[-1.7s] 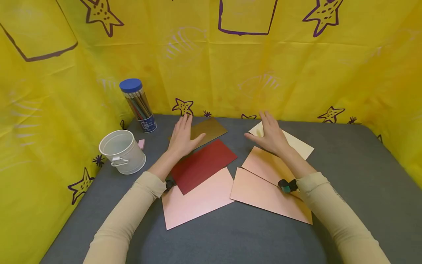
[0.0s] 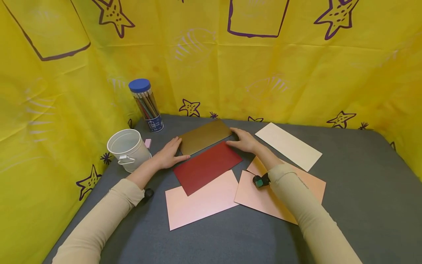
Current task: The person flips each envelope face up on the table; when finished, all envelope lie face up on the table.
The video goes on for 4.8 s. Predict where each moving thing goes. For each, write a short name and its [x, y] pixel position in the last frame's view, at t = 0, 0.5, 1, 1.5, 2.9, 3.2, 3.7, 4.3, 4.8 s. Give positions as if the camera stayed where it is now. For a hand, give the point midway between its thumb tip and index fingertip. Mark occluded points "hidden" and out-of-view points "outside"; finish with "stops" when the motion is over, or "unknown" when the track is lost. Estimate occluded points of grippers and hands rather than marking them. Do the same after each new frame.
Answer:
right hand: [227, 135] [230, 132] [229, 134] [229, 131] [233, 128] [231, 132] stops

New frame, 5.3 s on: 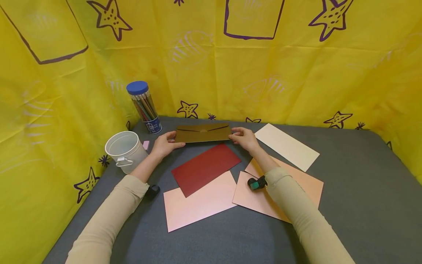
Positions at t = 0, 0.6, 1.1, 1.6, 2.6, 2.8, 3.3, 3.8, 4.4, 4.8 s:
left hand: [176, 137] [176, 137] [176, 134] [178, 134] [182, 138] [182, 138] [182, 140] [184, 146] [189, 164] [190, 175]
right hand: [228, 133] [228, 135] [228, 136] [228, 135] [230, 135] [230, 136] [230, 136] [227, 139] [227, 153] [226, 159]

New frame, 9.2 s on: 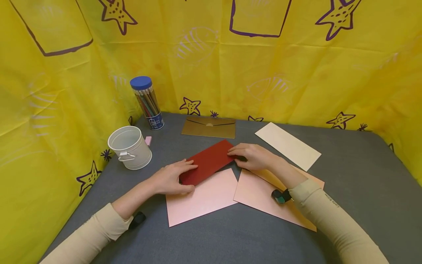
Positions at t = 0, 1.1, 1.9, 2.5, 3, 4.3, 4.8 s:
dark red envelope: [208, 162] [208, 152] [209, 149] [209, 146] [207, 145] [204, 148] [204, 148]
left hand: [193, 178] [181, 162] [178, 143] [176, 153] [174, 149] [170, 147] [170, 147]
right hand: [229, 159] [231, 149] [235, 142] [236, 147] [235, 149] [231, 149] [230, 150]

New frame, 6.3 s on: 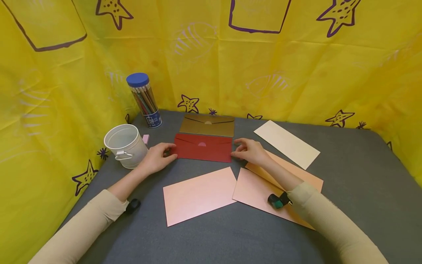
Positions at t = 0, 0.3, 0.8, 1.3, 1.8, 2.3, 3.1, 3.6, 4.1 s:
pink envelope: [200, 195] [200, 195] [200, 195] [201, 196] [201, 195] [201, 194] [198, 193] [195, 191] [192, 182]
left hand: [172, 151] [183, 164] [187, 197] [185, 204] [185, 203] [182, 203] [175, 203] [170, 200] [162, 190]
right hand: [231, 149] [226, 159] [220, 186] [220, 192] [220, 192] [218, 192] [218, 193] [219, 191] [221, 183]

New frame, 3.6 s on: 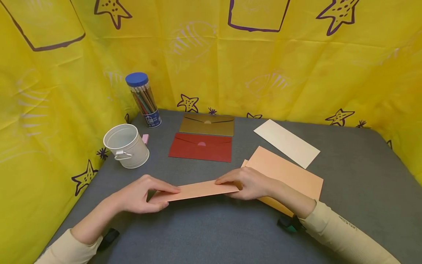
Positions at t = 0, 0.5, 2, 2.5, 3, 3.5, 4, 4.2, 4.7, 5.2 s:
pink envelope: [195, 191] [192, 182] [193, 166] [193, 167] [191, 169] [192, 174] stops
left hand: [169, 200] [162, 190] [154, 172] [154, 168] [154, 168] [155, 171] stops
right hand: [219, 191] [221, 183] [226, 175] [224, 172] [224, 173] [225, 179] stops

